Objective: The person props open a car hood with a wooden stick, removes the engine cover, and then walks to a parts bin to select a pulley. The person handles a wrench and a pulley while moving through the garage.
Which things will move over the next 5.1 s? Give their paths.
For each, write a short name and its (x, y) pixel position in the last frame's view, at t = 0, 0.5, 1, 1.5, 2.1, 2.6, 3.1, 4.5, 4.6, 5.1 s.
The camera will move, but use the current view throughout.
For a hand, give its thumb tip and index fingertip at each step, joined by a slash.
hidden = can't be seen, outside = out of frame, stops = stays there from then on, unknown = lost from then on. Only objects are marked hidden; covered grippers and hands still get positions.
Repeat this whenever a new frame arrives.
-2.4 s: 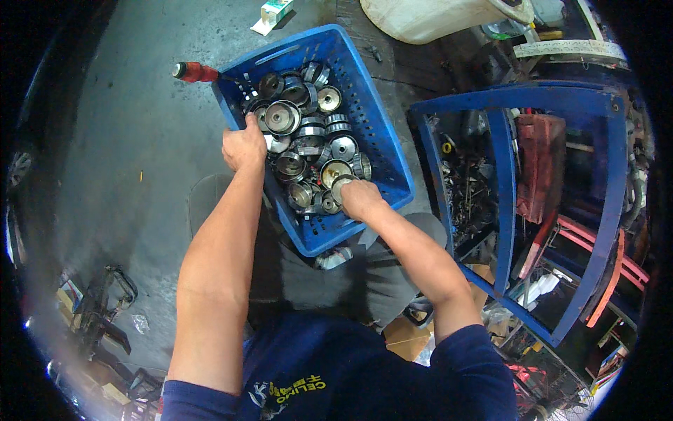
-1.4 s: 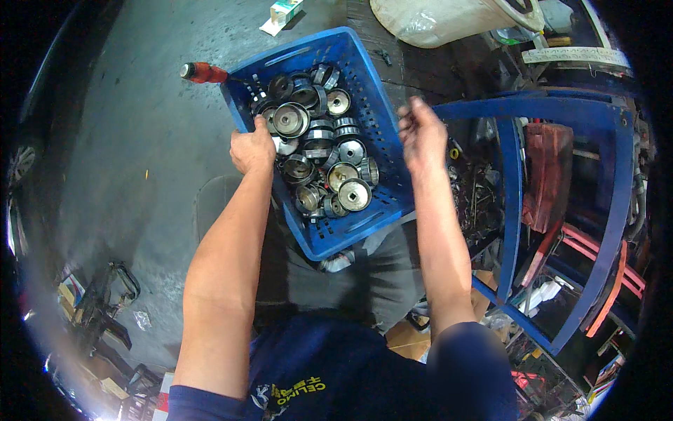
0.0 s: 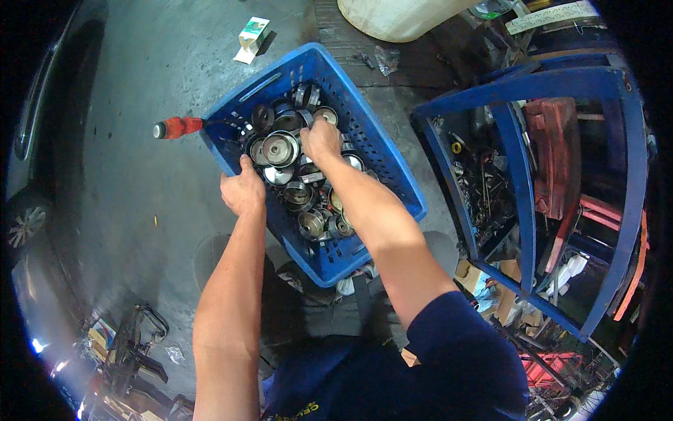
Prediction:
silver cup-style filter wrench with hex nut: (352, 164) (352, 164) (352, 164) (334, 156) (348, 168) hidden hidden (337, 153) (341, 177) outside
dark-rimmed metal cup with bright interior: (326, 117) (326, 117) (322, 120) (305, 114) stops
left hand: (245, 156)/(234, 172) (247, 157)/(231, 175) (249, 157)/(237, 175) (250, 156)/(239, 174) (248, 155)/(227, 174) (248, 157)/(230, 176) (249, 157)/(230, 177) (248, 155)/(235, 174) (249, 154)/(236, 172) outside
right hand: (306, 130)/(319, 127) (322, 175)/(331, 165) (335, 134)/(336, 135) (349, 163)/(347, 161) (325, 218)/(330, 212) (308, 107)/(324, 109) (326, 123)/(333, 129) (340, 158)/(351, 146) (346, 187)/(354, 169) outside

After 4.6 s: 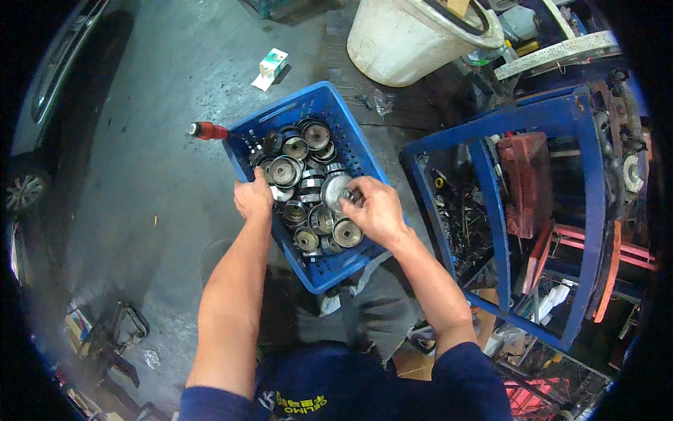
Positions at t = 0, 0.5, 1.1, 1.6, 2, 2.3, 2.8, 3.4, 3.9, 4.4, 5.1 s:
silver cup-style filter wrench with hex nut: (339, 193) (375, 407) hidden hidden hidden hidden hidden hidden outside outside outside
left hand: (259, 170)/(243, 185) (318, 375)/(341, 388) unknown
right hand: (343, 201)/(350, 188) outside unknown

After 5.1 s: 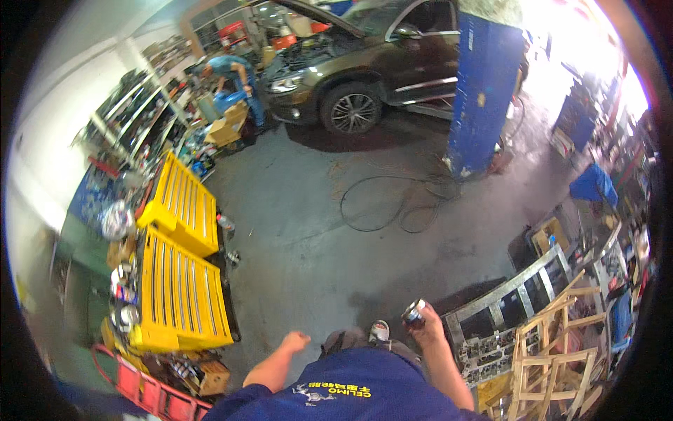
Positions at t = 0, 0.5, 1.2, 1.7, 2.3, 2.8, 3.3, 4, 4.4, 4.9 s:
silver cup-style filter wrench with hex nut: (414, 314) (475, 230) (542, 165) (564, 140) (585, 134) (601, 136) (611, 143) (620, 140) (618, 132) (618, 131)
left hand: (309, 339)/(304, 339) (336, 254)/(333, 253) (453, 171)/(448, 171) (510, 141)/(507, 143) (523, 136)/(521, 137) (562, 131)/(559, 131) (598, 131)/(597, 133) (600, 133)/(598, 134) (590, 126)/(589, 128) (593, 134)/(593, 135)
right hand: (420, 307)/(416, 302) (479, 223)/(479, 226) (545, 161)/(545, 166) (567, 140)/(566, 142) (586, 131)/(585, 135) (603, 136)/(601, 138) (612, 143)/(611, 145) (620, 138)/(621, 142) (619, 130)/(619, 133) (618, 129)/(617, 133)

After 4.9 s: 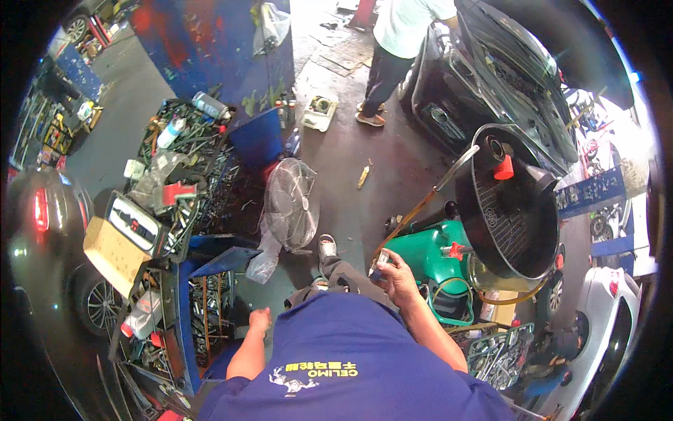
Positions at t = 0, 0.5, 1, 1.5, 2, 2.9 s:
silver cup-style filter wrench with hex nut: (381, 266) (405, 246) (420, 212) (430, 187) (437, 167) (502, 80)
left hand: (268, 309)/(269, 315) (298, 216)/(294, 220) (400, 147)/(395, 149) (395, 100)/(390, 104) (430, 65)/(429, 67) (480, 60)/(480, 56)
right hand: (379, 264)/(382, 250) (399, 247)/(405, 237) (408, 246)/(412, 250) (333, 243)/(333, 245) (441, 159)/(441, 168) (498, 78)/(507, 84)

